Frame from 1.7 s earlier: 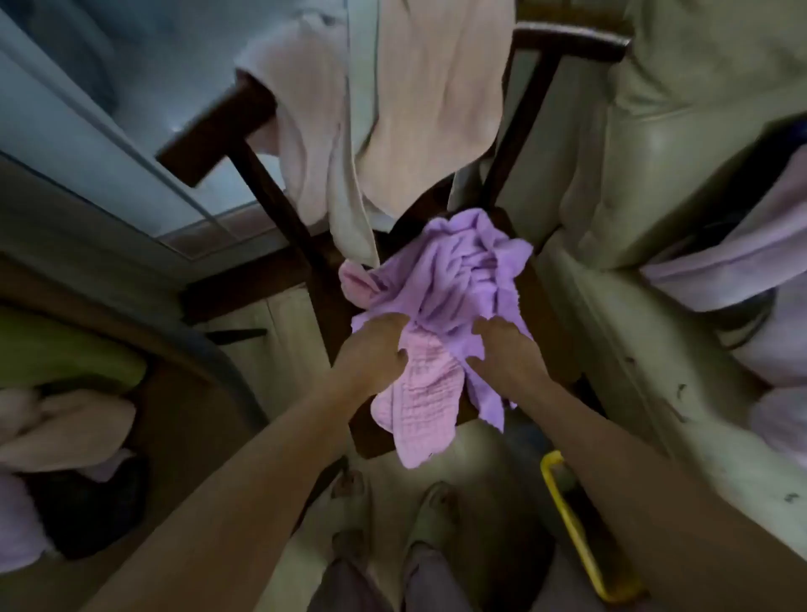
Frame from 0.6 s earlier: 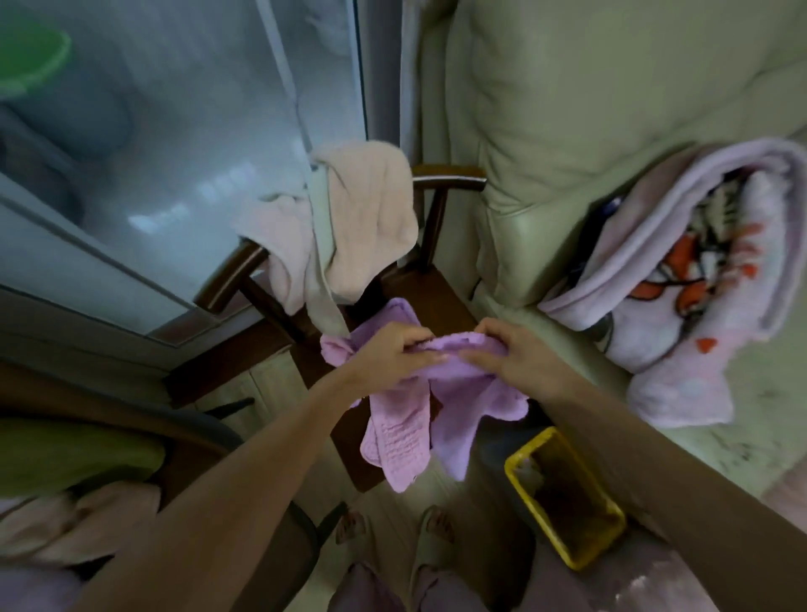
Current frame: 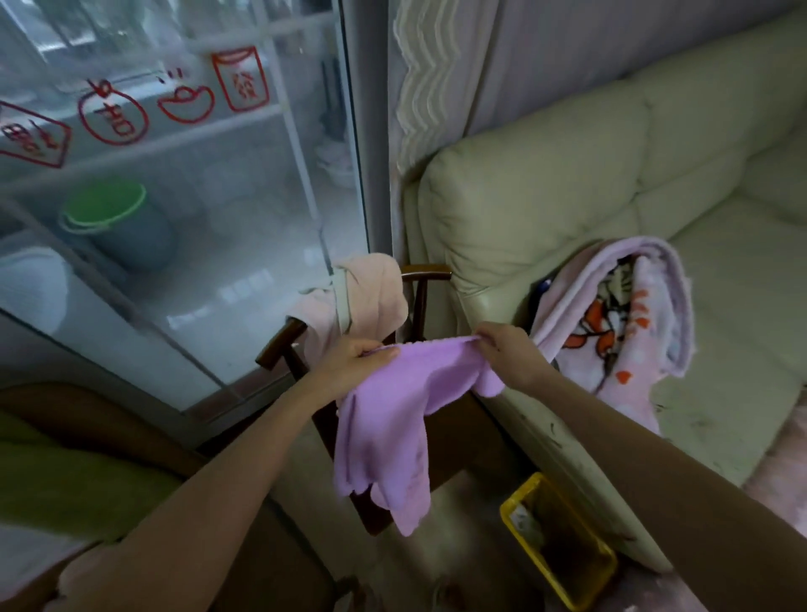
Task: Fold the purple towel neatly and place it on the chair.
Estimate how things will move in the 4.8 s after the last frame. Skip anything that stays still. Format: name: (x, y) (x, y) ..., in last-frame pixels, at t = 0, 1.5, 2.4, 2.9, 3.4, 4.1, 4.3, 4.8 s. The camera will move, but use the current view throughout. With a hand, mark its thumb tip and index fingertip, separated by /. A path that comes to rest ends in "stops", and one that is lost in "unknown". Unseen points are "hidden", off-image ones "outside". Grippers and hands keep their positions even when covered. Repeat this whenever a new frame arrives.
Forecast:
purple towel: (397, 397) (397, 473) (425, 443) (433, 452) (412, 436) (423, 443) (419, 446) (417, 478)
left hand: (397, 347)/(386, 367) (423, 430)/(411, 446) (431, 410)/(436, 397) (417, 385)/(419, 393) (382, 401)/(390, 396) (420, 402)/(441, 391) (433, 398)/(423, 413) (422, 363)/(432, 362)
right hand: (482, 336)/(475, 347) (410, 450)/(398, 437) (435, 407)/(430, 380) (485, 412)/(480, 412) (487, 386)/(482, 391) (462, 377)/(446, 390) (462, 371)/(447, 381) (446, 370)/(427, 363)

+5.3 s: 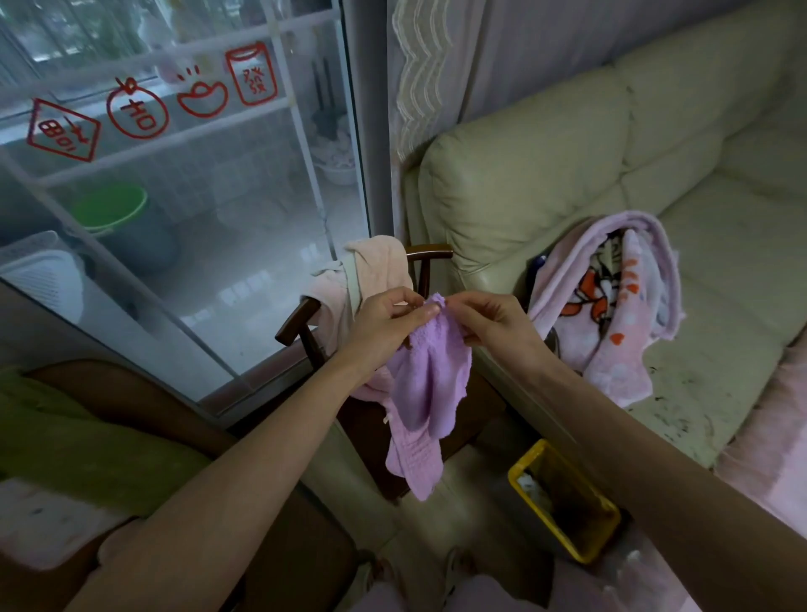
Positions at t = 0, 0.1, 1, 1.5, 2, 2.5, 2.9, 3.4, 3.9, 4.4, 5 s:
purple towel: (432, 372) (431, 375) (410, 347) (398, 363) (422, 371) (436, 390) (424, 396) (419, 366) (415, 372) (420, 375) (411, 362)
left hand: (436, 305)/(433, 306) (437, 304)/(437, 292) (384, 242)/(389, 247) (390, 250)/(396, 256) (337, 280)/(341, 282) (446, 334)/(439, 324) (428, 320)/(432, 324) (391, 300)/(397, 312) (380, 305)/(386, 314) (375, 311)/(379, 324) (377, 303)/(380, 319)
right hand: (446, 304)/(431, 304) (439, 313)/(429, 306) (444, 356)/(438, 362) (419, 344)/(429, 351) (467, 339)/(463, 348) (457, 337)/(466, 341) (446, 348)/(448, 353) (465, 345)/(466, 354) (466, 363)/(472, 369) (488, 336)/(493, 344) (489, 361)/(490, 363)

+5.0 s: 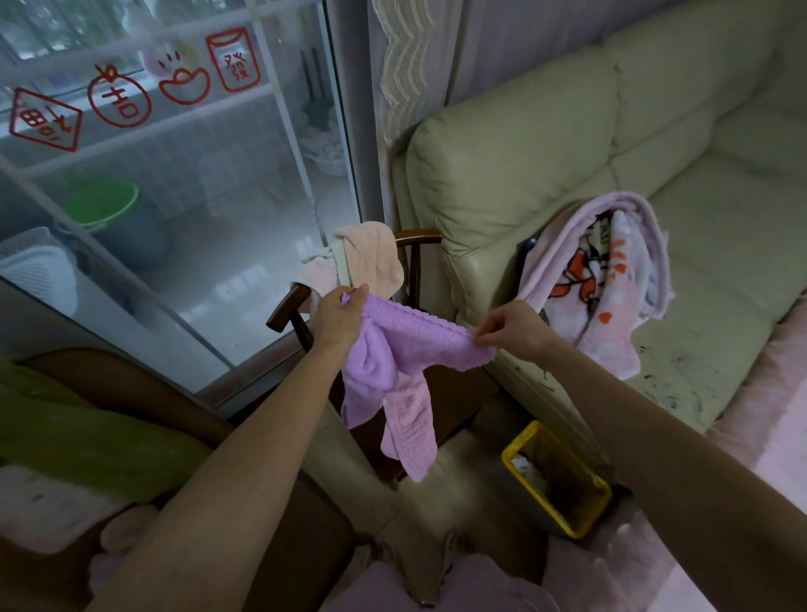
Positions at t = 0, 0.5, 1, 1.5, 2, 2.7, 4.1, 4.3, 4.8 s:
purple towel: (397, 341) (429, 371) (420, 372) (426, 353) (420, 423) (428, 372) (416, 353) (422, 379) (424, 389)
left hand: (362, 283)/(366, 299) (369, 349)/(363, 335) (351, 350)/(340, 351) (345, 343)/(349, 343) (371, 398)/(364, 398) (364, 388)/(361, 386) (385, 398)/(384, 401) (402, 427)/(403, 430) (375, 388)/(376, 390)
right hand: (474, 338)/(475, 340) (512, 328)/(504, 327) (493, 325)/(495, 340) (501, 312)/(499, 322) (498, 372)/(505, 379) (485, 343)/(484, 347) (472, 348)/(474, 354) (483, 373)/(485, 378) (455, 352)/(454, 356)

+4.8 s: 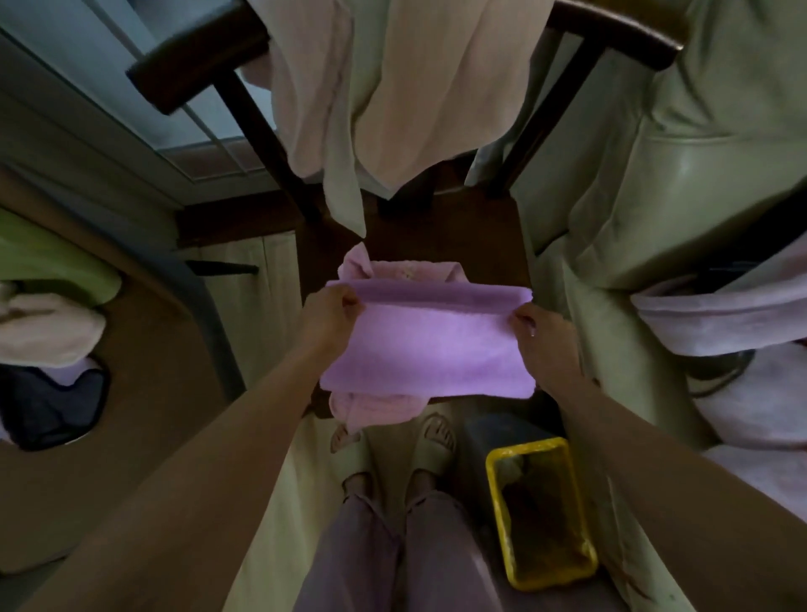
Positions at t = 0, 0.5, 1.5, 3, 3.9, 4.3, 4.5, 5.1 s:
purple towel: (431, 343) (423, 338) (428, 334) (411, 313) (421, 317) (461, 312) (443, 305) (409, 313)
left hand: (355, 300)/(358, 302) (363, 276)/(363, 278) (334, 286)/(343, 302) (425, 305)/(406, 269) (430, 306)/(409, 272) (458, 286)/(450, 258) (368, 263)/(390, 267) (325, 281)/(361, 290)
right hand: (518, 315)/(513, 316) (476, 291)/(478, 293) (374, 322)/(380, 290) (478, 318)/(490, 288) (500, 304)/(497, 311) (546, 309)/(540, 308) (502, 302)/(504, 300) (393, 321)/(402, 304)

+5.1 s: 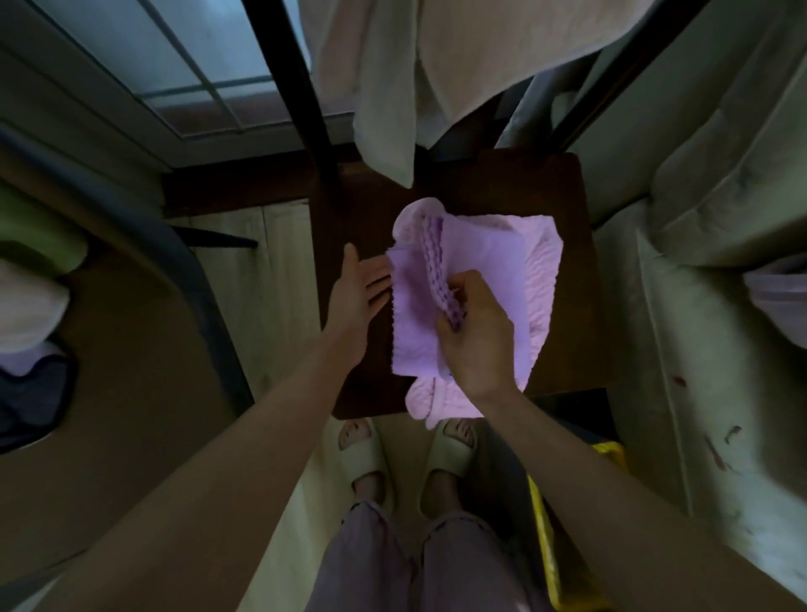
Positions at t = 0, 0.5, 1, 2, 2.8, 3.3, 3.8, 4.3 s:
purple towel: (460, 290) (465, 299) (479, 312) (483, 318) (474, 303) (473, 276) (490, 250) (465, 285)
left hand: (351, 248)/(393, 263) (408, 242)/(418, 260) (448, 272)/(442, 253) (431, 243)/(432, 243) (445, 281)/(440, 287) (413, 247)/(401, 272) (436, 236)/(437, 239) (429, 254)/(408, 254)
right hand: (440, 301)/(450, 280) (411, 334)/(411, 310) (528, 267)/(523, 241) (530, 254)/(535, 264) (518, 277)/(515, 296) (514, 307)/(527, 242) (557, 338)/(533, 282) (480, 298)/(499, 258)

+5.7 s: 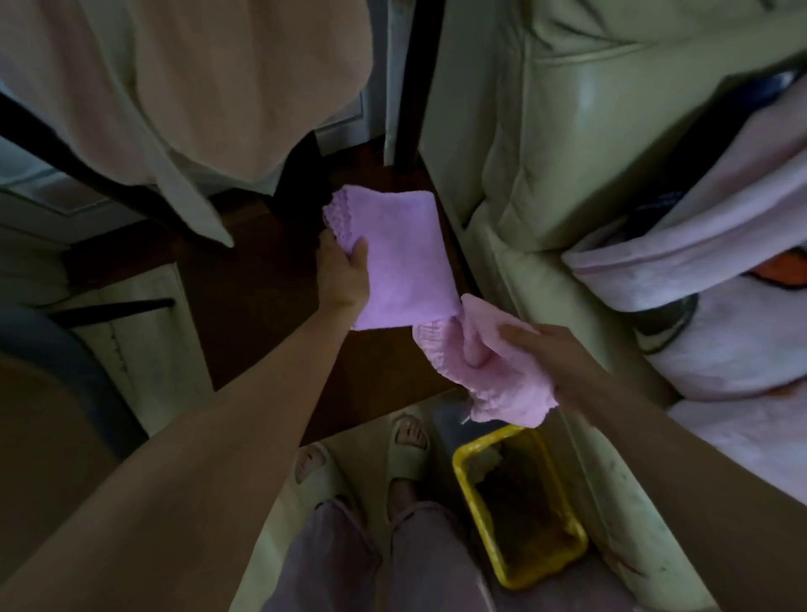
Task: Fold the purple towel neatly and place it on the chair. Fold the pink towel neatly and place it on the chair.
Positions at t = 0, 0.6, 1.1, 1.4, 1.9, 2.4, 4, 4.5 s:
purple towel: (397, 256) (389, 224) (382, 193) stops
pink towel: (489, 362) (491, 334) hidden hidden hidden hidden hidden hidden
left hand: (363, 235)/(333, 223) (419, 274)/(403, 228) (472, 296)/(463, 336) unknown
right hand: (499, 329)/(494, 340) (487, 308)/(486, 318) (554, 281)/(552, 302) (593, 304)/(560, 352) unknown

